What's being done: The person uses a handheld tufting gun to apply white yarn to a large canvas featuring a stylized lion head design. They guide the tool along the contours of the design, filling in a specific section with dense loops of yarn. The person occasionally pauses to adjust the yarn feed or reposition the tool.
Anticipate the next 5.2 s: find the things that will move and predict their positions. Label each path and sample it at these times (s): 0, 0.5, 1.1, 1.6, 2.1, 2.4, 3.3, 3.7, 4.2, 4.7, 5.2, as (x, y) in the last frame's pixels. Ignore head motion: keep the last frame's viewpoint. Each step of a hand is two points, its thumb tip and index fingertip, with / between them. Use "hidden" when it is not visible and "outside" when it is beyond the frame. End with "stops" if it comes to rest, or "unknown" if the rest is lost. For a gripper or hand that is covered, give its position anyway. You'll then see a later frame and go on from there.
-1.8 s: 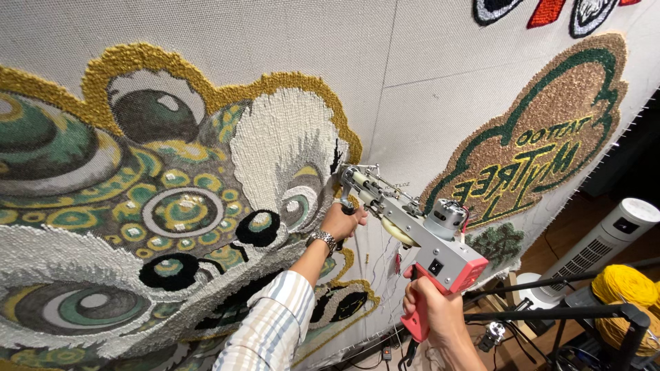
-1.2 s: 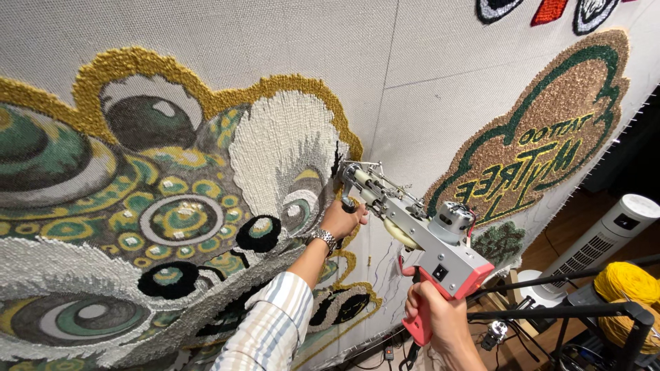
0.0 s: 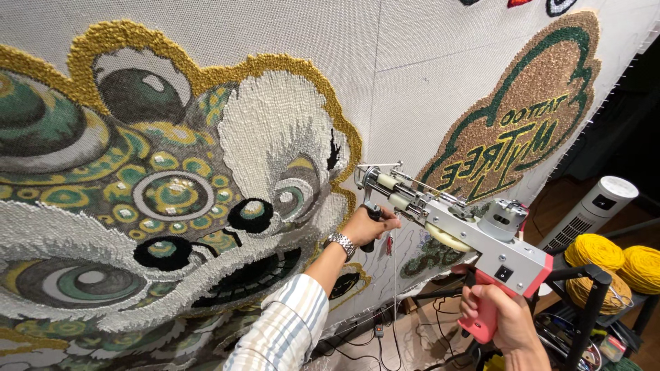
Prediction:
silver tufting gun with pink handle: (464, 231) (450, 233) (457, 232) (455, 237) (454, 234) (445, 226) (427, 218) (413, 223) (415, 223) (408, 223) (408, 220)
left hand: (401, 222)/(396, 223) (391, 221)/(388, 227) (394, 225)/(388, 228) (390, 231)/(389, 234) (385, 230)/(388, 231) (378, 223)/(381, 224) (368, 222)/(363, 225) (357, 219)/(355, 221) (353, 224)/(342, 223) (352, 204)/(347, 216) (351, 196)/(345, 206)
right hand: (480, 287)/(476, 285) (466, 285)/(449, 276) (469, 287)/(448, 273) (471, 291)/(449, 278) (469, 286)/(450, 274) (457, 280)/(437, 267) (429, 268)/(412, 257) (409, 269)/(397, 255) (410, 270)/(397, 257) (401, 264)/(393, 262) (401, 260)/(394, 258)

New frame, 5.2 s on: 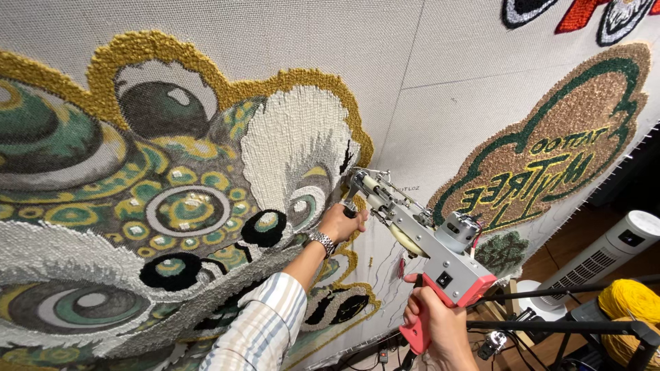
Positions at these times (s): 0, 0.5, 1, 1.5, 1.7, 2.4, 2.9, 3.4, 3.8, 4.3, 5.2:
silver tufting gun with pink handle: (427, 245) (425, 246) (419, 245) (422, 238) (424, 238) (431, 228) (435, 228) (482, 243) (517, 264) (487, 275) (480, 269)
left hand: (367, 214)/(360, 223) (371, 209)/(366, 219) (372, 205)/(369, 217) (370, 199)/(366, 210) (370, 197)/(366, 208) (373, 189)/(368, 200) (376, 186)/(373, 195) (409, 211)/(407, 207) (431, 231)/(425, 230) (417, 252)/(405, 233) (400, 260)/(400, 263)
right hand: (419, 288)/(411, 285) (418, 291)/(413, 287) (416, 292)/(418, 294) (418, 286)/(418, 291) (419, 285)/(420, 290) (426, 278)/(422, 276) (426, 277)/(423, 275) (485, 307)/(471, 285) (524, 336)/(499, 304) (500, 341)/(484, 322) (490, 331)/(472, 317)

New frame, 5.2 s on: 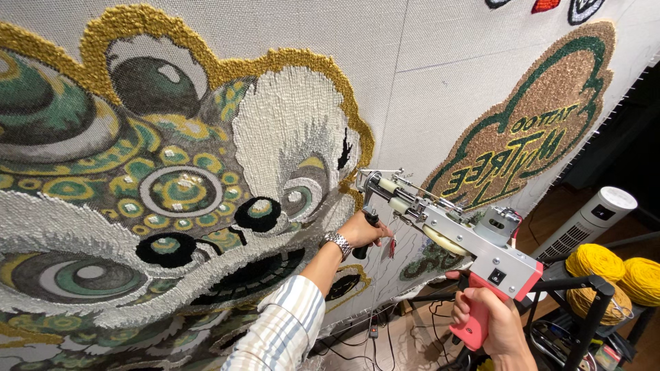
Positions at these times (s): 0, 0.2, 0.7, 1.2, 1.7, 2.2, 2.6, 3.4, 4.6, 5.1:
silver tufting gun with pink handle: (463, 236) (460, 234) (434, 221) (414, 221) (416, 217) (417, 211) (419, 209) (425, 200) (490, 236) (470, 230)
left hand: (389, 233)/(390, 236) (387, 233)/(386, 234) (374, 210)/(372, 213) (359, 199)/(355, 201) (360, 189)/(356, 197) (361, 181)/(357, 191) (364, 178)/(360, 185) (365, 166)/(362, 174) (409, 218)/(412, 221) (391, 226)/(392, 229)
right hand: (472, 290)/(456, 280) (468, 287)/(448, 272) (434, 269)/(421, 257) (406, 262)/(399, 259) (407, 258)/(398, 251) (410, 254)/(406, 252) (413, 253)/(407, 250) (416, 244)/(412, 240) (503, 302)/(483, 284) (482, 291)/(458, 273)

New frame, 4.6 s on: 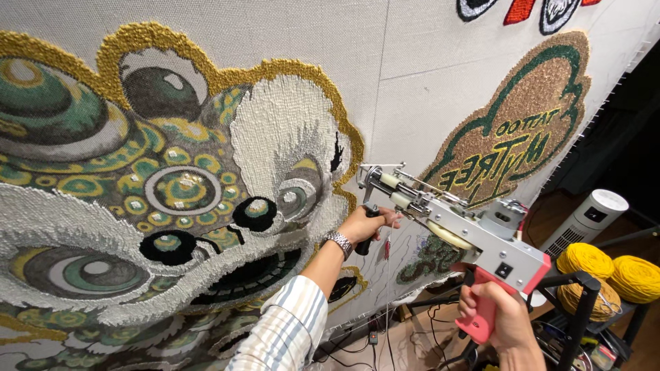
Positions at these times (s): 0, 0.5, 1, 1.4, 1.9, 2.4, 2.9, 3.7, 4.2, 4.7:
silver tufting gun with pink handle: (468, 230) (450, 225) (445, 223) (436, 217) (396, 217) (398, 215) (396, 213) (404, 206) (403, 204) (416, 210)
left hand: (394, 216)/(398, 219) (379, 225)/(380, 229) (375, 224)/(370, 229) (373, 217)/(372, 220) (343, 192)/(331, 204) (342, 184)/(329, 199) (341, 178)/(329, 192) (345, 169)/(333, 185) (348, 166)/(332, 181) (360, 176)/(348, 186)
right hand: (480, 290)/(463, 275) (459, 279)/(438, 264) (453, 274)/(434, 260) (440, 267)/(424, 254) (390, 257)/(393, 262) (390, 256)/(390, 257) (391, 254)/(392, 261) (399, 248)/(400, 252) (399, 248)/(399, 243) (414, 258)/(416, 256)

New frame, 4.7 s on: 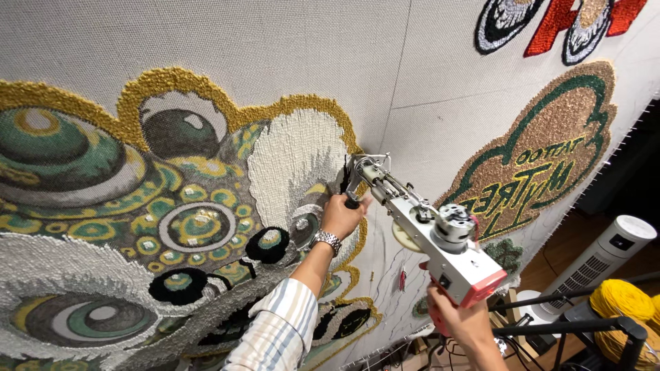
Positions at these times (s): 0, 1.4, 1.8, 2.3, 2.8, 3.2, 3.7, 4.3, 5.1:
silver tufting gun with pink handle: (432, 239) (471, 264) (464, 257) (423, 253) (414, 249) (416, 246) (419, 241) (424, 235) (497, 260)
left hand: (373, 203)/(361, 213) (392, 253)/(391, 259) (386, 250)/(384, 256) (369, 225)/(363, 238) (363, 217)/(352, 231) (364, 213)/(356, 228) (365, 207)/(358, 223) (369, 200)/(362, 214) (418, 237)/(414, 242)
right hand: (431, 291)/(434, 288) (481, 320)/(464, 305) (471, 311)/(452, 296) (416, 298)/(414, 288) (406, 292)/(403, 290) (409, 289)/(405, 287) (413, 287)/(413, 286) (418, 280)/(419, 286) (509, 320)/(491, 293)

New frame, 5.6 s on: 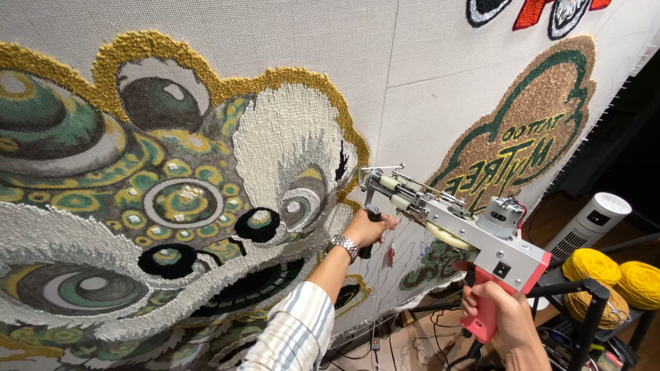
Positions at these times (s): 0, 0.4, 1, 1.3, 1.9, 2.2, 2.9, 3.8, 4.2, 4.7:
silver tufting gun with pink handle: (467, 232) (458, 230) (468, 231) (466, 227) (448, 223) (419, 228) (405, 220) (405, 217) (405, 218) (449, 223)
left hand: (395, 222)/(395, 225) (385, 224)/(387, 227) (387, 224)/(392, 226) (388, 222)/(390, 225) (384, 211)/(376, 220) (363, 205)/(349, 210) (332, 192)/(324, 190) (335, 186)/(330, 192) (338, 187)/(330, 191) (394, 203)/(389, 206)
right hand: (479, 286)/(467, 273) (469, 284)/(454, 271) (480, 286)/(473, 273) (476, 284)/(461, 269) (451, 274)/(446, 271) (413, 275)/(409, 266) (397, 261)/(395, 262) (400, 263)/(404, 252) (402, 265)/(406, 257) (456, 275)/(457, 264)

